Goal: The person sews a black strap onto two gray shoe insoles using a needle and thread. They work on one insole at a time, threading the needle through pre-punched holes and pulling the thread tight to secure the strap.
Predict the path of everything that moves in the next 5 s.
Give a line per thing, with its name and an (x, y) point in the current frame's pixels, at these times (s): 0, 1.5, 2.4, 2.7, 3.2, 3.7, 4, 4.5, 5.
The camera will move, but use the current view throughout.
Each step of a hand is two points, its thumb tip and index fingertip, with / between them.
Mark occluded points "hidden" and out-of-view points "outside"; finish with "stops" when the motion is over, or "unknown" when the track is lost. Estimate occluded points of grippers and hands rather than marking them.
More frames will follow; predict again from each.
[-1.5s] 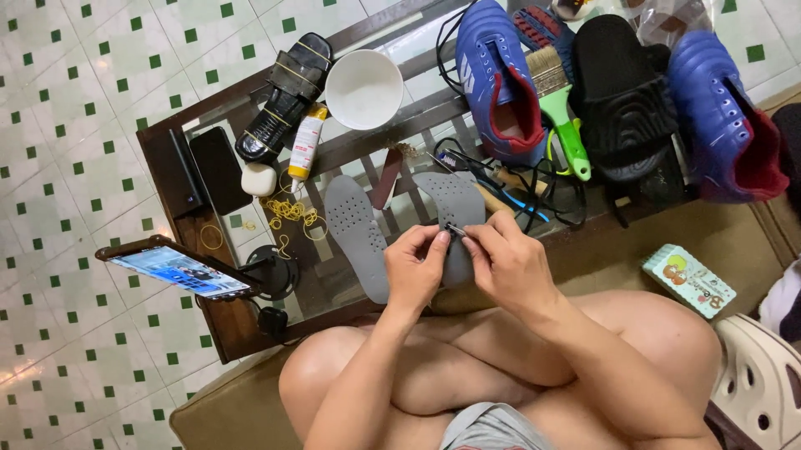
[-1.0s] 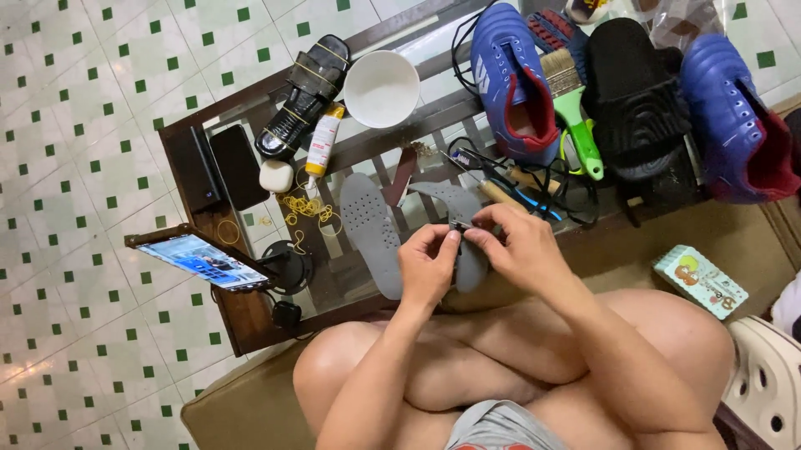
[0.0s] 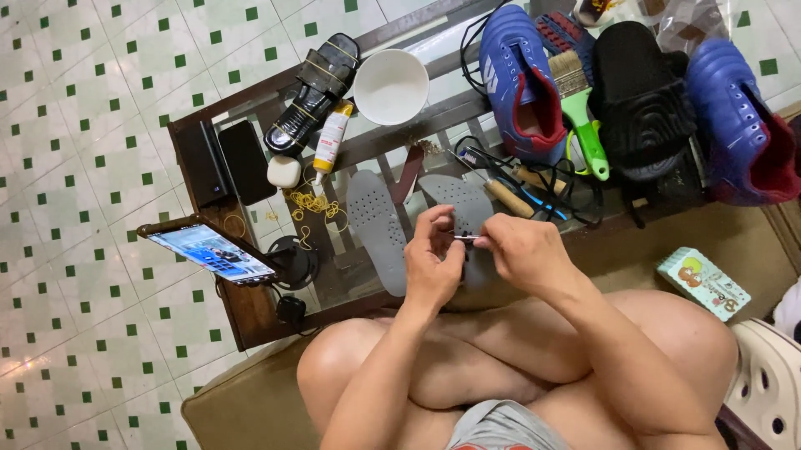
gray insole with black stitches: (469, 229) (473, 224) (475, 224) (475, 225) (475, 223) (474, 222) (474, 221) (473, 226) (483, 250)
thin metal needle tool: (469, 238) (473, 239) (476, 238) (470, 252) (476, 238) (474, 237) (473, 236) (475, 260) hidden
left hand: (455, 242)/(452, 208) (468, 237)/(466, 217) (471, 240)/(468, 220) (468, 235)/(465, 216) (463, 237)/(464, 218) (460, 235)/(467, 217) (458, 235)/(472, 218) (458, 232)/(462, 214) (466, 239)/(468, 226)
right hand: (478, 235)/(490, 238) (483, 241)/(485, 251) (487, 241)/(489, 252) (479, 253)/(482, 262) (485, 244)/(484, 250) (485, 242)/(481, 253) (484, 243)/(480, 252) (486, 264)/(490, 268) (519, 228)/(520, 188)

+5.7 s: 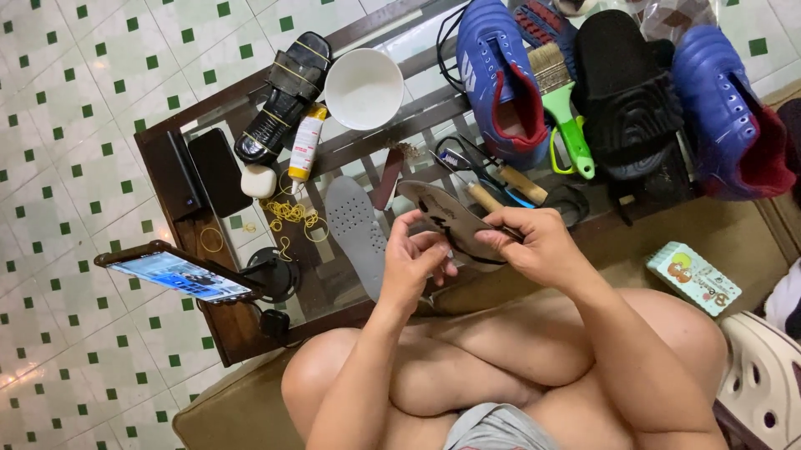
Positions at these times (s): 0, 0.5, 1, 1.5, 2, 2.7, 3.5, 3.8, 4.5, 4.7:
gray insole with black stitches: (461, 225) (448, 239) (435, 274) (424, 283) (419, 277) (420, 273) (420, 269) (420, 279) (429, 285) (438, 285)
black lace strap: (453, 243) (446, 254) (448, 230) (455, 235) (464, 236) (470, 232) (465, 230) (461, 235) (466, 230) (466, 229)
left hand: (442, 246)/(425, 214) (437, 240)/(435, 238) (430, 255)/(433, 248) (434, 261)/(433, 255) (436, 258)/(435, 256) (440, 252)/(442, 254) (423, 253)/(436, 251) (431, 259)/(437, 254) (444, 257)/(445, 256) (449, 253)/(452, 257)
right hand: (483, 235)/(483, 235) (481, 261)/(474, 260) (481, 250)/(477, 255) (474, 252)/(471, 248) (475, 252)/(476, 249) (471, 244)/(478, 248) (510, 225)/(519, 236) (493, 244)/(483, 242) (480, 259)/(478, 243) (480, 256)/(480, 240)

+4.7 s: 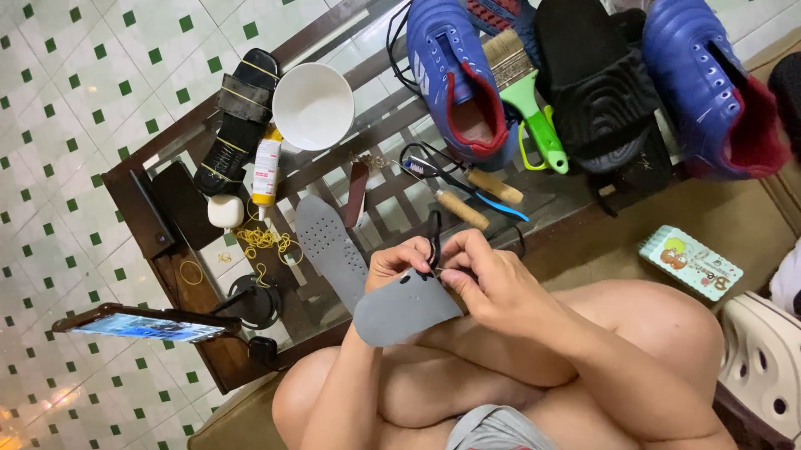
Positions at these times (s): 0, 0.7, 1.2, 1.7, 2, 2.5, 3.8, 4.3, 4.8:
gray insole with black stitches: (411, 306) (426, 307) (425, 309) (386, 273) (393, 289) (408, 303) (415, 297) (402, 304) (401, 298)
black lace strap: (434, 245) (442, 251) (445, 254) (411, 226) (414, 234) (425, 245) (442, 247) (448, 236) (442, 254)
thin metal needle tool: (446, 270) (491, 269) (493, 270) (476, 264) (466, 260) (446, 253) (447, 265) (487, 211) (534, 215)
left hand: (419, 273)/(425, 274) (427, 267)/(435, 270) (425, 270)/(434, 270) (389, 252)/(392, 240) (398, 264)/(399, 254) (410, 267)/(414, 264) (427, 274)/(426, 268) (421, 285)/(422, 277) (407, 279)/(414, 268)
right hand: (449, 275)/(448, 258) (457, 265)/(452, 238) (458, 261)/(455, 240) (493, 201)/(510, 178) (459, 226)/(459, 211) (448, 253)/(444, 257) (448, 263)/(456, 278) (487, 215)/(482, 223) (531, 220)/(541, 226)

